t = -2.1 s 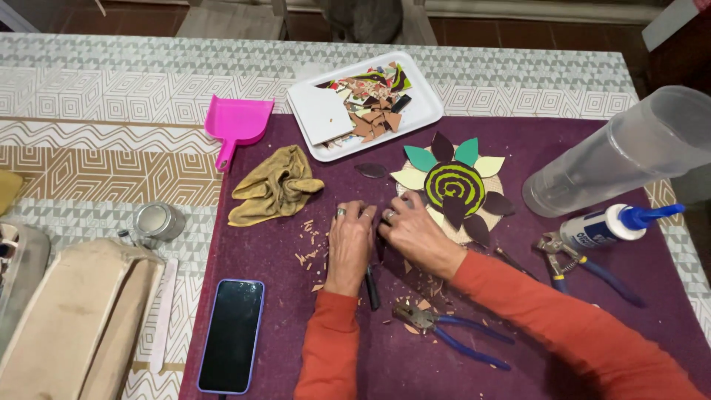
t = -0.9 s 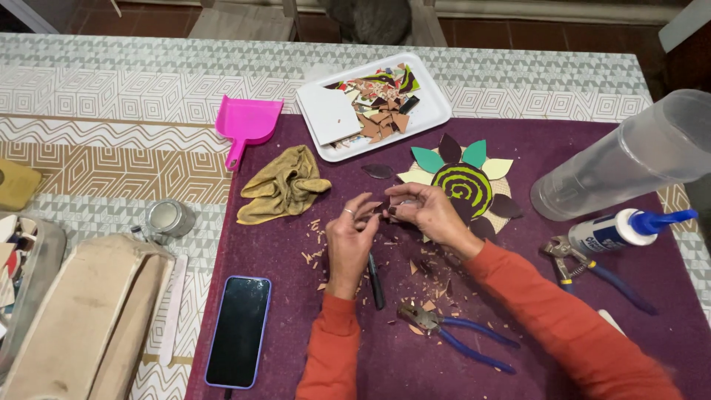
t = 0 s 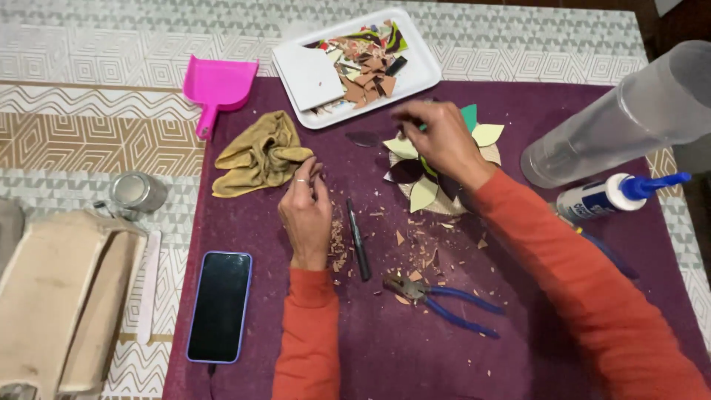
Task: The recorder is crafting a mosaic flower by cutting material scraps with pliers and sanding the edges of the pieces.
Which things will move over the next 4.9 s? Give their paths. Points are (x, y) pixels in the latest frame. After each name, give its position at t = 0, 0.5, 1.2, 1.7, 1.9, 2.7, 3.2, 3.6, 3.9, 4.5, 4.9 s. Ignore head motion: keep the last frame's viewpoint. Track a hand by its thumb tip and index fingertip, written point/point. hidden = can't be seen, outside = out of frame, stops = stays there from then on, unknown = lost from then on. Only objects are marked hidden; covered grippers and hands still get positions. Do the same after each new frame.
blue-handled pliers: (433, 298) (433, 298) (433, 298) (433, 298) (433, 298) (426, 291) (512, 270) stops
left hand: (314, 177)/(311, 158) (404, 244)/(400, 236) (373, 294)/(390, 292) (455, 262)/(441, 260) (445, 263)/(432, 268) (368, 227)/(374, 237) (380, 241)/(382, 234) (399, 278)/(394, 282) (377, 278)/(378, 277) (391, 308)/(402, 309) (406, 301)/(398, 289)
right hand: (404, 124)/(394, 111) (423, 251)/(423, 239) (428, 314)/(426, 301) (485, 250)/(494, 243) (490, 248)/(497, 234) (427, 309)/(435, 279) (503, 275)/(525, 266) (435, 291)/(425, 273) (430, 269)/(431, 260) (423, 273)/(423, 263) (469, 253)/(463, 264)

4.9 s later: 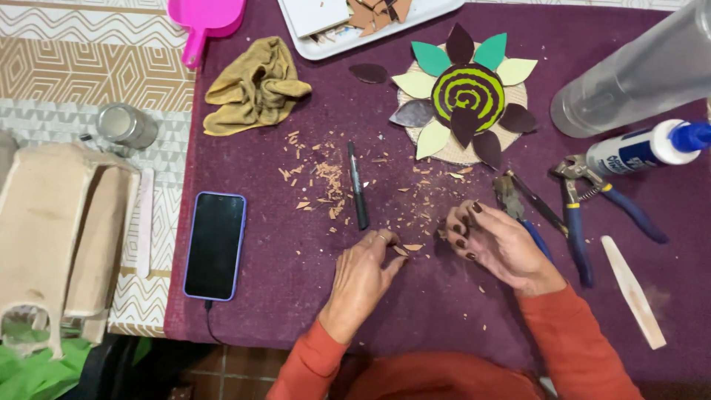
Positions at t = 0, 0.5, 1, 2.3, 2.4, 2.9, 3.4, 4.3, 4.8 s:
yellow cloth rag: (254, 88) (254, 88) (254, 88) (254, 88) (254, 88) (254, 90) (243, 92) (486, 243) (521, 243)
black marker pen: (357, 186) (357, 186) (357, 186) (357, 186) (357, 186) (357, 186) (357, 182) (346, 97) (346, 97)
left hand: (400, 255)/(393, 243) (393, 249)/(399, 253) (367, 235)/(386, 228) outside outside (304, 81)/(281, 44) (229, 87)/(231, 56) (413, 280)/(461, 247) (438, 160)/(450, 145)
right hand: (474, 208)/(465, 220) (468, 240)/(469, 225) (435, 246)/(437, 237) (413, 257)/(413, 255) (408, 261)/(409, 260) (379, 241)/(382, 220) (365, 209)/(366, 195) (534, 208)/(450, 179) (505, 246)/(515, 222)

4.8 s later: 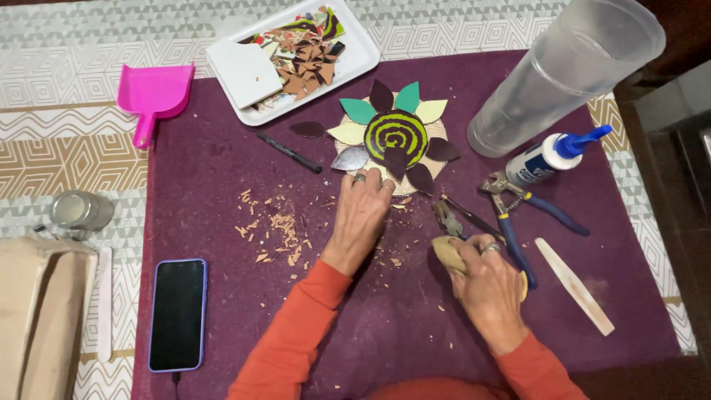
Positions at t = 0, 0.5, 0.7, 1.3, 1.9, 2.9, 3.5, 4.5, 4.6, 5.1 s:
yellow cloth rag: (453, 256) (438, 254) (440, 254) (408, 223) (339, 233) (309, 231) (265, 227) (159, 217) (164, 233) (210, 242)
pile of small tile chips: (280, 228) (280, 228) (280, 228) (280, 228) (280, 228) (283, 246) (275, 264) (257, 283) stops
left hand: (378, 197)/(385, 184) (387, 196)/(389, 193) (393, 191)/(394, 188) (247, 212)/(244, 204) (268, 229)/(240, 206) (278, 232)/(255, 210) (213, 244)/(217, 223) (166, 267)/(147, 248) (164, 257)/(139, 240) (213, 239)/(165, 221)
right hand: (449, 263)/(452, 240) (427, 266)/(432, 246) (429, 269)/(432, 249) (390, 215)/(396, 208) (356, 244)/(357, 222) (314, 245)/(314, 222) (292, 228)/(276, 214) (210, 215)/(170, 213) (208, 225)/(170, 224) (261, 228)/(226, 232)

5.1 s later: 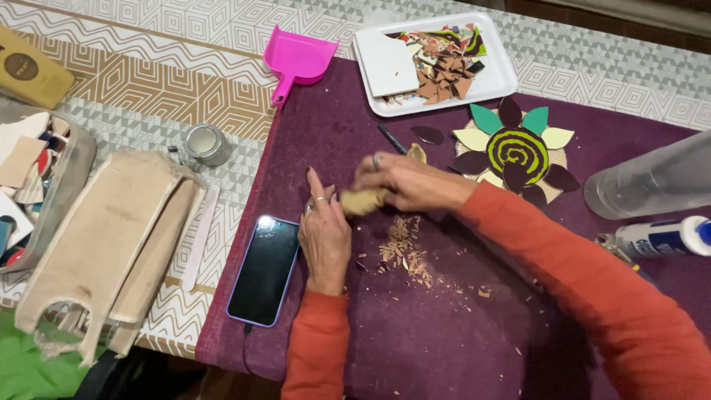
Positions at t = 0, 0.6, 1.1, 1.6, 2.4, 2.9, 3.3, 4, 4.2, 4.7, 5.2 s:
blue-handled pliers: (551, 252) (551, 252) (551, 252) (551, 252) (551, 252) (551, 252) (551, 252) (551, 252) (603, 305) (598, 313) (595, 307)
yellow cloth rag: (367, 199) (414, 197) (382, 166) (387, 246) (434, 260) (439, 263) (448, 246) (496, 255) (575, 340) (559, 342) (635, 380)
thin dark glass cutter: (586, 270) (586, 270) (586, 270) (586, 270) (586, 270) (586, 270) (586, 270) (586, 270) (586, 270) (592, 268) (542, 242)
pile of small tile chips: (404, 251) (404, 251) (404, 251) (415, 270) hidden hidden (448, 278) (457, 259) (449, 251) stops
left hand: (340, 199)/(310, 169) (333, 205)/(303, 170) (323, 215)/(298, 170) (320, 208)/(281, 173) (329, 209)/(302, 169) (330, 209)/(311, 172) (332, 203)/(321, 173) (472, 226)/(497, 198) (580, 282)/(589, 275) (592, 287)/(617, 287) (598, 287)/(589, 282)
right hand: (387, 201)/(356, 196) (432, 218)/(413, 201) (389, 188)/(388, 157) (401, 248)/(381, 257) (438, 287)/(427, 289) (445, 275)/(423, 278) (465, 256)/(445, 237) (496, 286)/(503, 254) (518, 319)/(522, 318) (539, 365)/(557, 325) (639, 383)/(662, 356)

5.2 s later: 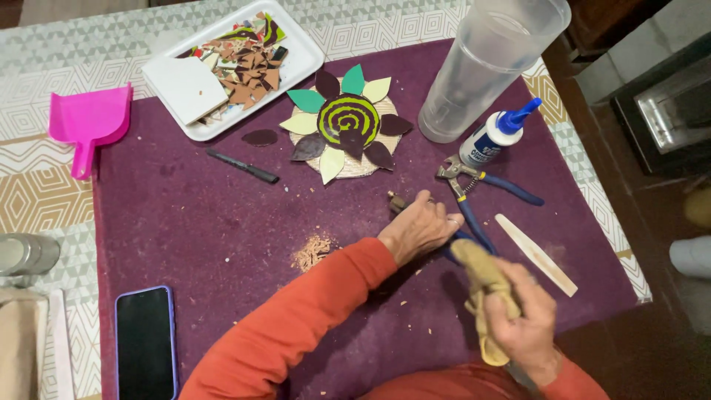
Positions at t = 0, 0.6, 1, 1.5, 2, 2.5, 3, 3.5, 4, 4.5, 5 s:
blue-handled pliers: (450, 240) (280, 140) (302, 156) (458, 237) (447, 233) stops
yellow cloth rag: (487, 291) (334, 245) (408, 205) (423, 283) (355, 294) (392, 232) (335, 246) (340, 232) (282, 295) (261, 322) (275, 301)
pink dustpan: (90, 121) (90, 121) (90, 121) (90, 121) (90, 121) (90, 121) (91, 137) (271, 348) (271, 344) (270, 364) (274, 358)
thin dark glass cutter: (398, 201) (288, 148) (314, 159) (413, 193) (443, 220) stops
pile of small tile chips: (314, 252) (311, 262) (315, 262) (315, 262) (315, 262) (315, 262) (318, 265) (318, 276) (281, 322) (270, 352) (276, 357)
left hand: (448, 220)/(442, 219) (270, 177)/(255, 136) (291, 191)/(279, 147) (449, 222)/(456, 211) (336, 195)/(367, 172) (68, 174)/(8, 162) (82, 203)/(78, 191) outside/(228, 379) outside/(232, 376) outside/(232, 398) outside/(229, 393)
right hand: (491, 292)/(495, 260) (349, 267)/(341, 238) (395, 218)/(398, 192) (440, 306)/(416, 284) (367, 315)/(353, 309) (392, 248)/(389, 221) (344, 261)/(327, 232) (346, 241)/(333, 219) (298, 311)/(274, 288) (288, 330)/(251, 319) (301, 314)/(268, 303)

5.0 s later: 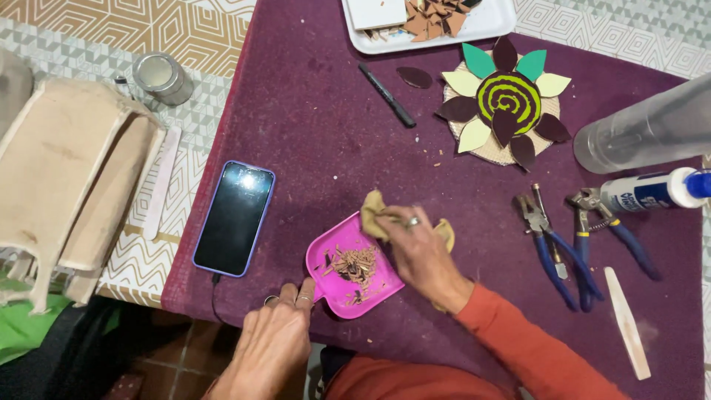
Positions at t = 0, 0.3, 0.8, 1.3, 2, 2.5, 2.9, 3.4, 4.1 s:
yellow cloth rag: (383, 220) (448, 184) (439, 168) (376, 215) (398, 200) (417, 158) (381, 262) (382, 258) (470, 251)
pink dustpan: (351, 267) (350, 273) (350, 275) (343, 278) (339, 287) (340, 288) (341, 286) (340, 284) (351, 266)
pile of small tile chips: (354, 267) (352, 270) (353, 270) (348, 274) (349, 285) (348, 284) (346, 285) (346, 285) (361, 262)
left hand: (290, 318)/(306, 274) (287, 325)/(303, 278) (296, 320)/(304, 282) (288, 331)/(297, 290) (286, 340)/(296, 299) (283, 342)/(294, 298) (284, 340)/(292, 297) (283, 339)/(292, 298) (307, 320)/(306, 290)
right hand: (399, 243)/(378, 219) (452, 202)/(451, 173) (436, 187)/(435, 161) (403, 226)/(373, 206) (406, 203)/(381, 195) (420, 174)/(419, 150) (412, 274)/(379, 271) (406, 285)/(381, 263) (455, 291)/(474, 237)

